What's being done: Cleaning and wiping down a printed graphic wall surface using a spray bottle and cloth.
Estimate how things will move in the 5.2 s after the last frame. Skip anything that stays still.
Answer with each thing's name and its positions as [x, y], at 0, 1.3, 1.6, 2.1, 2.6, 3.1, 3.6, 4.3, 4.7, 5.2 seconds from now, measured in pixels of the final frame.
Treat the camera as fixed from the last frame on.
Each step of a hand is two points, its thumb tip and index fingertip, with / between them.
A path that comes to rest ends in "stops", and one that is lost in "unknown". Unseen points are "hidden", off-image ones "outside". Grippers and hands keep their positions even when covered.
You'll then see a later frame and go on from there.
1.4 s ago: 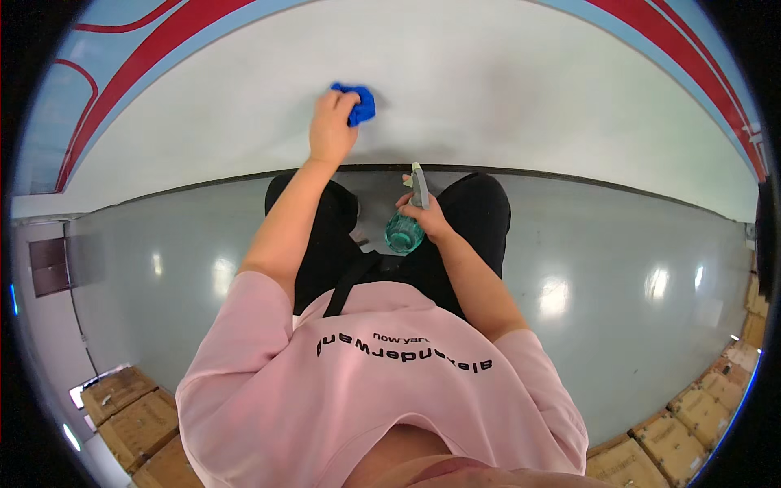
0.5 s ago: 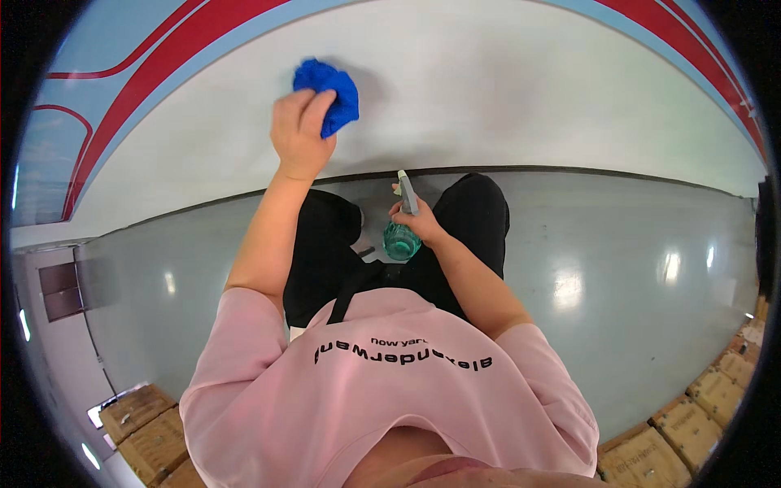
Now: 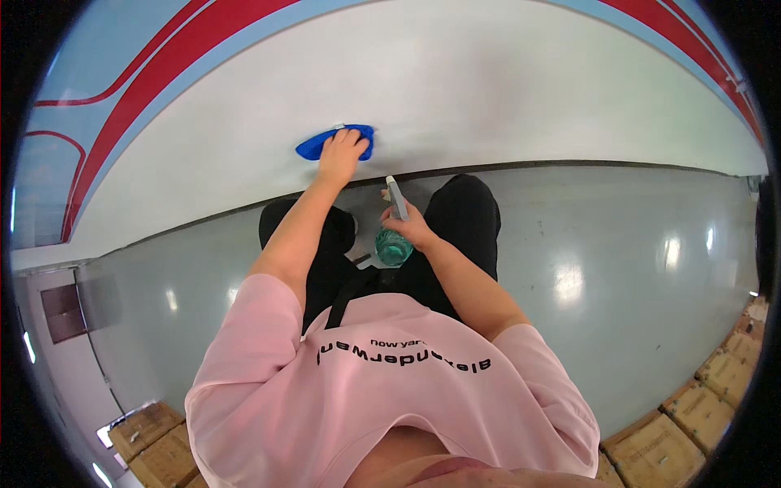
blue cleaning cloth: [337, 140] [370, 35] [381, 109] [466, 16] [506, 36] [514, 50] outside [331, 113] [428, 117] [397, 121]
green spray bottle: [394, 235] [394, 234] [393, 235] [391, 235] [388, 234] [387, 232] [389, 234] [380, 225] [386, 219] [392, 211]
left hand: [355, 151]/[365, 143] [387, 68]/[419, 41] [381, 130]/[405, 116] [480, 56]/[525, 28] [500, 58]/[543, 56] [510, 74]/[537, 71] outside [326, 129]/[356, 117] [414, 133]/[443, 123] [384, 135]/[414, 124]
right hand: [382, 224]/[382, 192] [380, 222]/[379, 190] [380, 224]/[378, 191] [376, 221]/[375, 192] [375, 222]/[373, 190] [372, 218]/[372, 186] [373, 218]/[373, 186] [367, 208]/[373, 180] [383, 199]/[398, 176] [389, 193]/[403, 170]

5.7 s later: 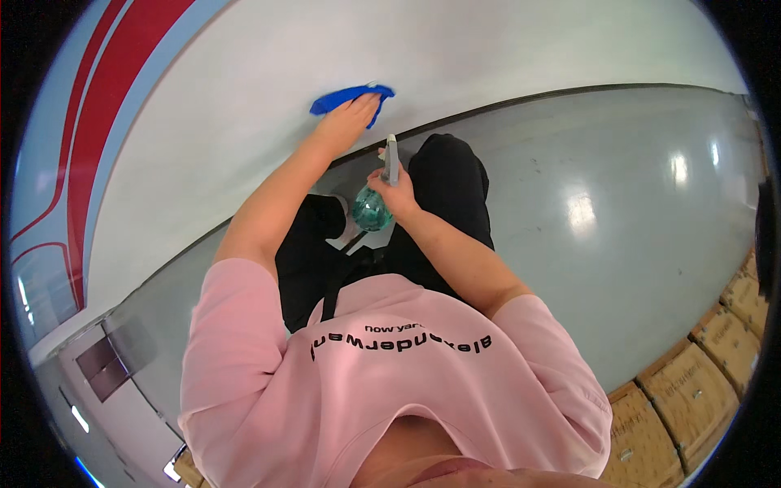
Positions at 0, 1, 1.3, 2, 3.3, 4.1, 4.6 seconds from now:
blue cleaning cloth: [355, 100] [325, 175] [323, 172] [364, 129] [402, 107] stops
green spray bottle: [375, 200] [366, 226] [357, 224] [345, 211] [372, 212] stops
left hand: [355, 122]/[375, 103] [321, 175]/[318, 160] [318, 175]/[317, 158] [357, 112]/[364, 116] [390, 89]/[389, 90] stops
right hand: [368, 183]/[378, 152] [348, 217]/[342, 190] [337, 213]/[339, 187] [337, 191]/[358, 159] [362, 179]/[381, 156] stops

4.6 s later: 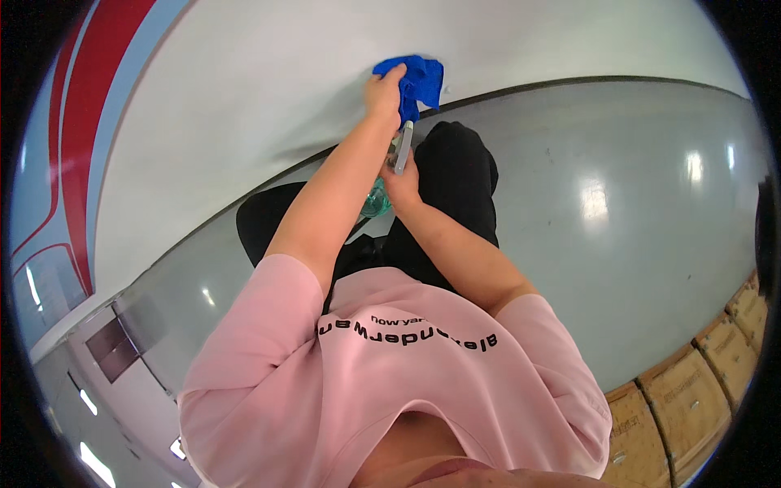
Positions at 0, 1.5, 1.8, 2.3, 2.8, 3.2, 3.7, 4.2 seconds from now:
blue cleaning cloth: [416, 83] [336, 152] [358, 118] [377, 106] [381, 102] [385, 102] [376, 101] [378, 107]
left hand: [404, 67]/[402, 67] [331, 131]/[332, 135] [348, 103]/[351, 104] [365, 89]/[363, 92] [367, 86]/[367, 88] [372, 89]/[370, 93] [356, 85]/[358, 85] [362, 94]/[362, 94]

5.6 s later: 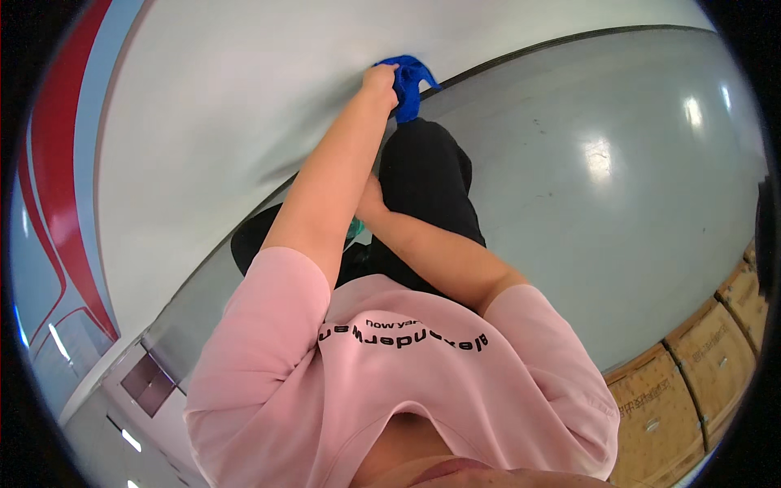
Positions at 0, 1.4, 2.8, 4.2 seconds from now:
blue cleaning cloth: [409, 82] [457, 55] [452, 62] [345, 47]
green spray bottle: [358, 224] [351, 235] [351, 240] [350, 211]
left hand: [395, 62]/[397, 62] [446, 46]/[447, 46] [445, 42]/[441, 46] [305, 38]/[317, 32]
right hand: [330, 179]/[337, 164] [319, 196]/[327, 179] [314, 192]/[318, 181] [333, 194]/[352, 159]

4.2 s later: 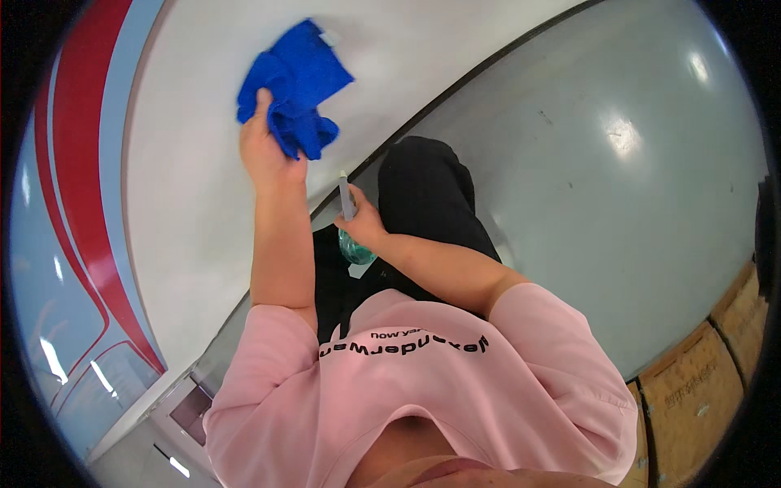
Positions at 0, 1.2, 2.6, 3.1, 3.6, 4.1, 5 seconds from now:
blue cleaning cloth: [294, 89] [166, 222] [220, 218] [223, 237] [246, 228] [269, 216] [229, 229]
green spray bottle: [354, 235] [350, 239] [359, 230] [363, 230] [367, 231] [373, 227] [373, 227]
left hand: [254, 92]/[266, 82] [133, 253]/[138, 220] [240, 225]/[237, 205] [243, 234]/[224, 231] [239, 235]/[238, 235] [270, 218]/[261, 221] [230, 226]/[220, 233]
right hand: [334, 222]/[348, 185] [331, 226]/[340, 194] [344, 220]/[349, 187] [348, 223]/[351, 190] [349, 224]/[352, 191] [355, 220]/[359, 186] [356, 220]/[359, 187]

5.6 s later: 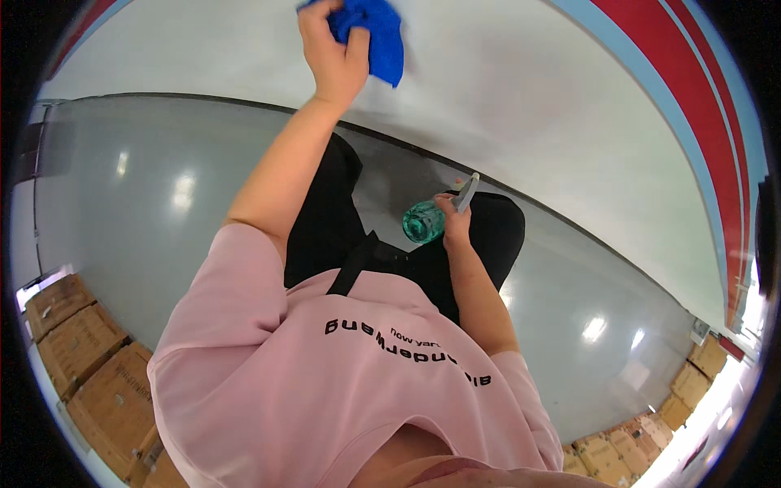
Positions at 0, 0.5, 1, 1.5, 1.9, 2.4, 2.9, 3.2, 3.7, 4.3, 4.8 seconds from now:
blue cleaning cloth: [367, 30] [364, 77] [380, 54] [384, 1] [359, 42] [304, 46] [432, 19] [576, 83] [634, 151] [565, 144] [382, 62]
left hand: [355, 27]/[337, 4] [359, 79]/[350, 61] [378, 56]/[366, 40] outside [357, 48]/[348, 28] [303, 38]/[280, 26] outside [568, 92]/[576, 66] [630, 168]/[639, 161] [571, 175]/[578, 175] [380, 74]/[389, 54]
right hand: [437, 200]/[456, 181] [437, 199]/[456, 181] [437, 200]/[454, 183] [437, 199]/[455, 181] [437, 199]/[455, 179] [436, 197]/[454, 177] [436, 196]/[454, 177] [432, 197]/[451, 178] [422, 192]/[441, 173] [423, 192]/[445, 174] [428, 200]/[448, 179]

